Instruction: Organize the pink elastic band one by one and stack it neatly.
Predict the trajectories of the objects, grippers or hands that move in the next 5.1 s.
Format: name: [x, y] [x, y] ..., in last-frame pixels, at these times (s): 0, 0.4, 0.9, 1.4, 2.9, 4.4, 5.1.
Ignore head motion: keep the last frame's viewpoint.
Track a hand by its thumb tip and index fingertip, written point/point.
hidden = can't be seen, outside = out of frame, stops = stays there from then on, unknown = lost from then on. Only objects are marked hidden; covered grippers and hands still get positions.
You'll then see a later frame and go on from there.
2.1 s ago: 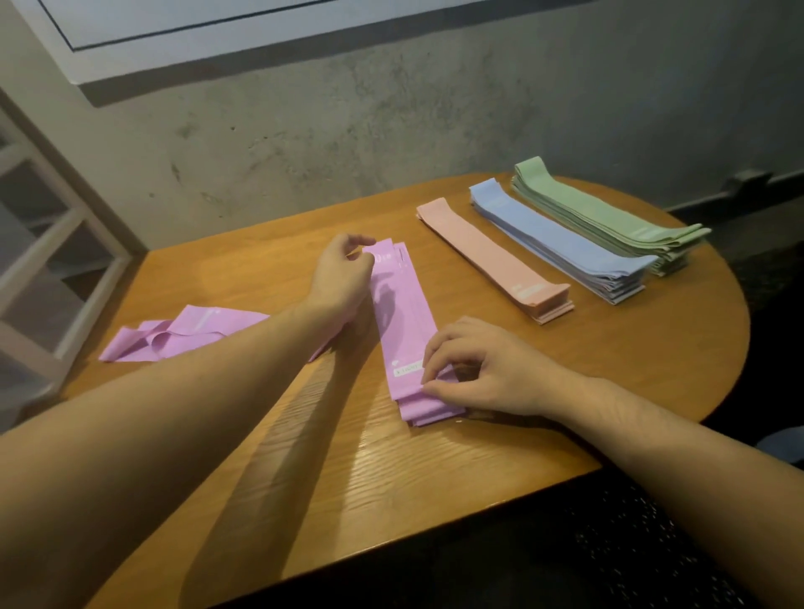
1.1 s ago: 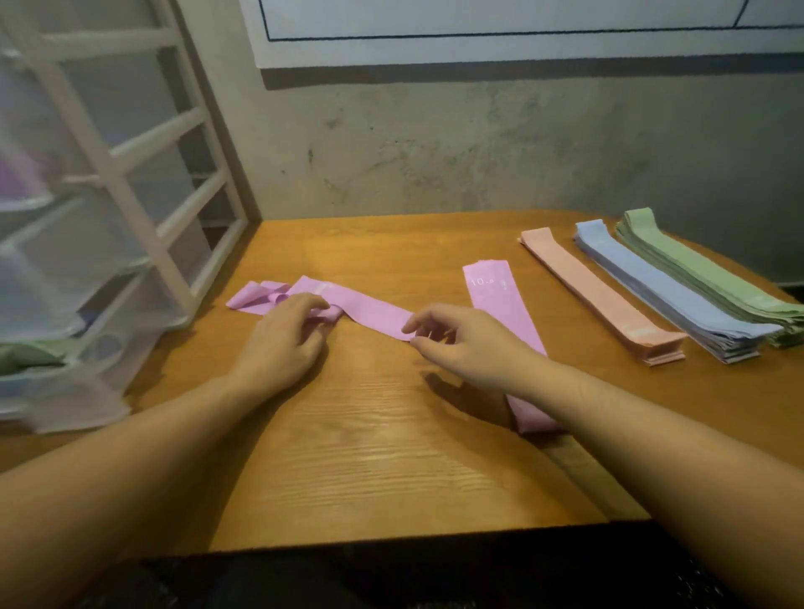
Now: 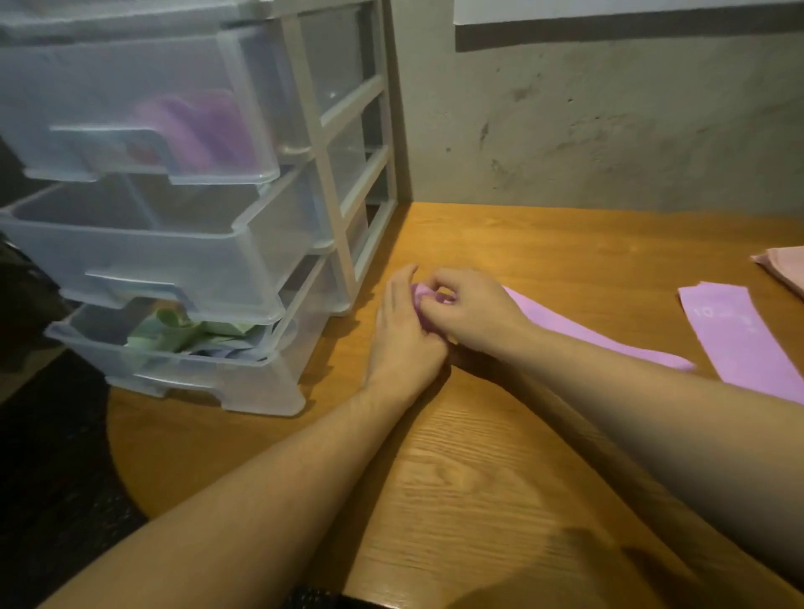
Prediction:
pink elastic band: [427, 301] [506, 317] [570, 370] [638, 441] outside outside [782, 357]
left hand: [440, 331]/[416, 261] [488, 351]/[486, 337] [494, 378]/[491, 359] [523, 461]/[550, 418] outside outside [786, 258]/[777, 212]
right hand: [419, 297]/[421, 306] [522, 291]/[517, 299] [613, 360]/[623, 373] [739, 412]/[730, 434] outside outside outside

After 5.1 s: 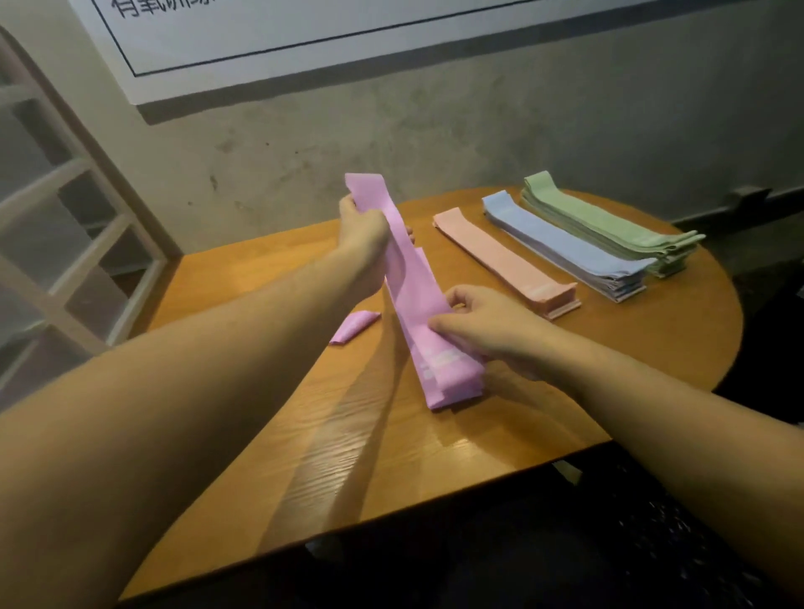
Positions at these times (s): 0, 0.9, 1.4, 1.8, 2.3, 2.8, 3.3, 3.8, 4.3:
pink elastic band: [415, 289] [424, 322] [409, 287] [409, 287] [409, 287] [409, 287] [409, 287] hidden hidden
pink elastic band: [352, 326] [352, 326] [275, 327] [270, 333] [265, 348] [275, 373] [270, 363] [361, 296] [418, 298]
left hand: [371, 228]/[367, 200] [366, 254]/[368, 237] [278, 341]/[283, 322] [284, 349]/[285, 330] [311, 360]/[307, 309] [296, 369]/[313, 335] [316, 274]/[318, 274] [336, 212]/[340, 185] [383, 239]/[382, 220]
right hand: [426, 322]/[435, 321] [431, 327]/[453, 318] [343, 329]/[336, 322] [340, 341]/[350, 327] [319, 346]/[307, 336] [331, 318]/[328, 315] [324, 255]/[325, 249] [379, 323]/[373, 311] [434, 332]/[437, 326]

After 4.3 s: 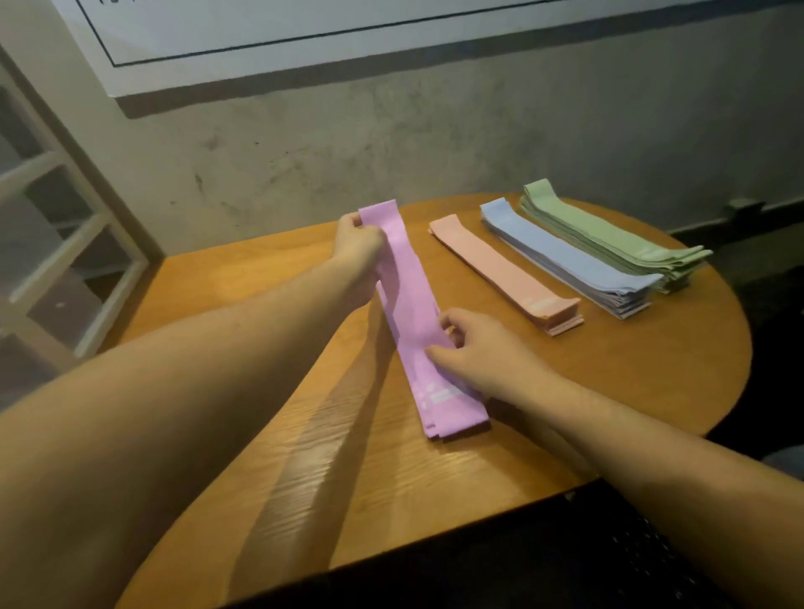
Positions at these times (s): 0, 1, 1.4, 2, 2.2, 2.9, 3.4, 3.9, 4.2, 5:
pink elastic band: [413, 314] [422, 339] hidden hidden hidden hidden hidden hidden hidden hidden
stack of pink elastic bands: [421, 358] [425, 344] [421, 334] [416, 332] [418, 338] [423, 332] [373, 320] [300, 333] [302, 349] [314, 341]
left hand: [377, 247]/[376, 227] [403, 275]/[402, 269] [370, 278]/[360, 260] [399, 257]/[399, 242] [409, 268]/[400, 258] [393, 270]/[390, 261] [313, 281]/[312, 222] [234, 344]/[223, 323] [236, 351]/[230, 335] [240, 364]/[237, 322]
right hand: [429, 348]/[433, 342] [429, 353]/[435, 324] [420, 357]/[438, 299] [418, 359]/[420, 330] [418, 357]/[423, 328] [419, 355]/[433, 303] [416, 354]/[420, 337] [377, 322]/[351, 307] [366, 342]/[360, 317] [400, 337]/[405, 326]

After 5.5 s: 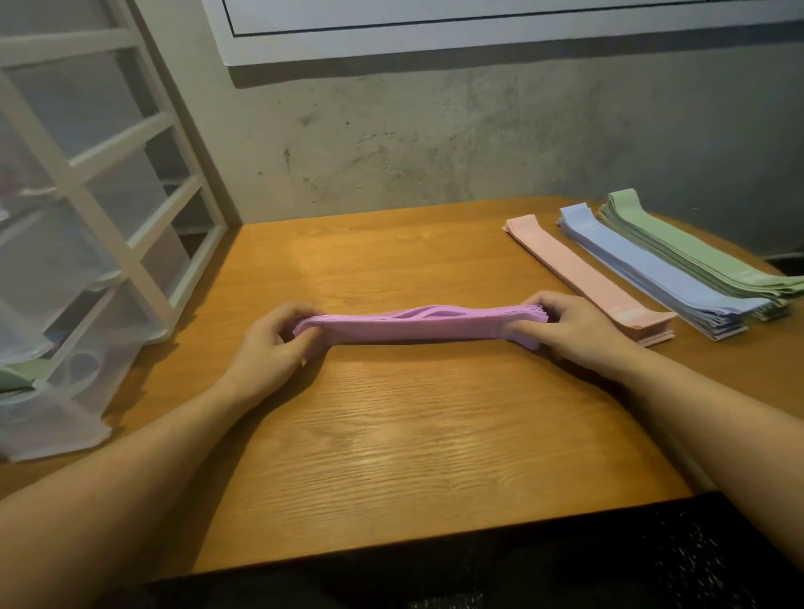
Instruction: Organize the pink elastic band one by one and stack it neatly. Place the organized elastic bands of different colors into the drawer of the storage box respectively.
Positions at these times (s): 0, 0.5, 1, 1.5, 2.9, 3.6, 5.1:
stack of pink elastic bands: [421, 326] [422, 310] [500, 305] [508, 288] [484, 251] stops
green elastic band: [15, 379] [15, 379] [15, 379] [15, 379] [15, 379] [15, 379] outside
clear plastic drawer: [53, 402] [53, 402] [53, 402] [53, 402] [53, 402] [53, 402] outside
left hand: [319, 327]/[326, 315] [323, 300]/[317, 281] [440, 233]/[441, 227] [474, 215]/[473, 203] [297, 273]/[303, 259] outside outside
right hand: [506, 326]/[506, 318] [517, 313]/[518, 311] [599, 347]/[601, 319] [567, 329]/[559, 325] [319, 287]/[327, 293] outside outside

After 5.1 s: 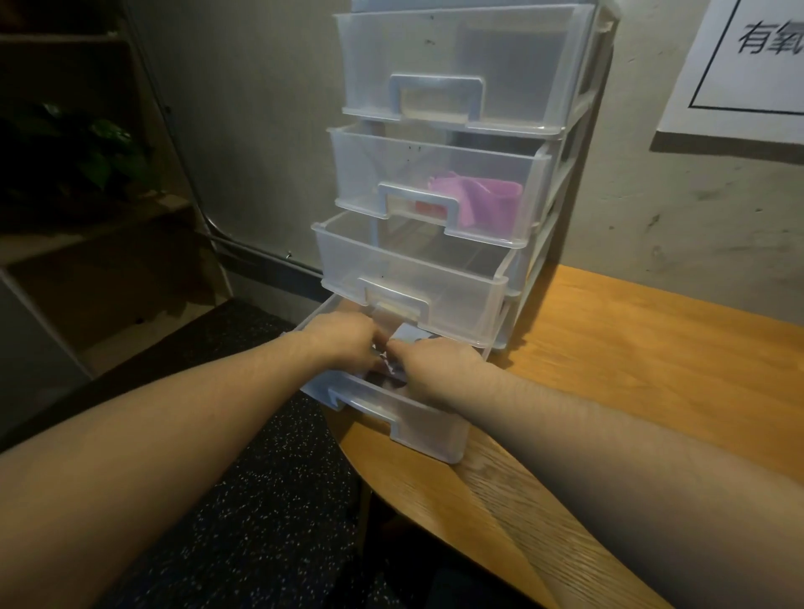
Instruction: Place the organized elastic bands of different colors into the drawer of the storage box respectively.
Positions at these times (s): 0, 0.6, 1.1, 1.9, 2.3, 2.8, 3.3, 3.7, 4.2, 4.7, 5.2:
blue elastic band: [402, 342] [429, 364] [707, 409] outside outside outside outside outside outside outside outside
green elastic band: [378, 350] [419, 302] [645, 471] outside stops
clear plastic drawer: [383, 396] [402, 372] stops
left hand: [393, 365]/[389, 357] [412, 309]/[400, 302] [628, 339]/[616, 350] [790, 425]/[777, 401] outside outside unknown
right hand: [400, 377]/[389, 350] [424, 304]/[405, 289] [761, 317]/[730, 317] outside outside outside unknown

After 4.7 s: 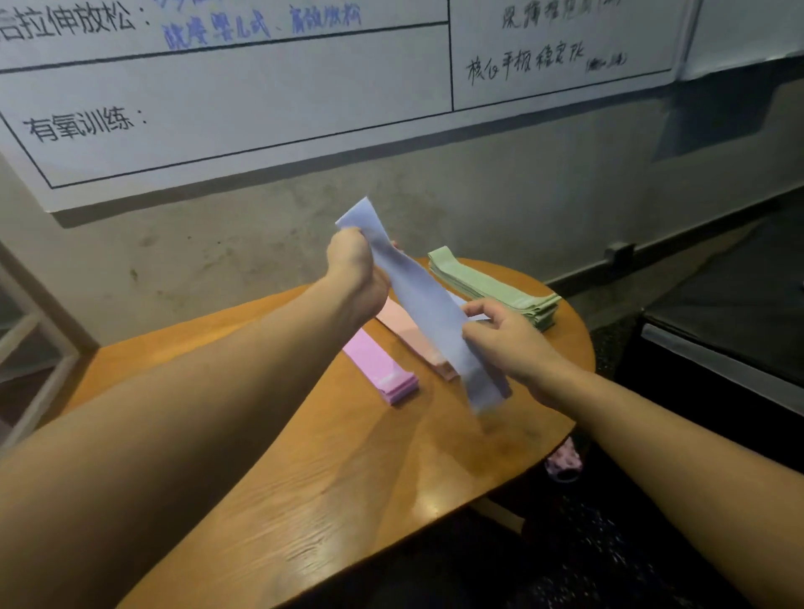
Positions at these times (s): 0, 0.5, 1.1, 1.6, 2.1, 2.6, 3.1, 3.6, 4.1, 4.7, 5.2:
blue elastic band: [427, 305] [442, 271] [449, 305] [453, 310] [451, 304] stops
left hand: [369, 248]/[382, 233] [391, 242]/[391, 231] [406, 271]/[412, 261] [407, 294]/[439, 277] [404, 276]/[436, 260] [315, 334]/[323, 319] [147, 426]/[157, 411] [154, 465]/[162, 441] [178, 411]/[185, 410] [232, 423]/[216, 360] [133, 363]/[174, 370]
right hand: [462, 325]/[452, 317] [480, 288]/[473, 283] [472, 318]/[470, 304] [476, 335]/[471, 308] [466, 325]/[462, 300] [358, 335]/[350, 319] [196, 424]/[185, 405] [191, 436]/[182, 439] [232, 382]/[223, 375] [234, 382]/[244, 375] [214, 380]/[216, 384]

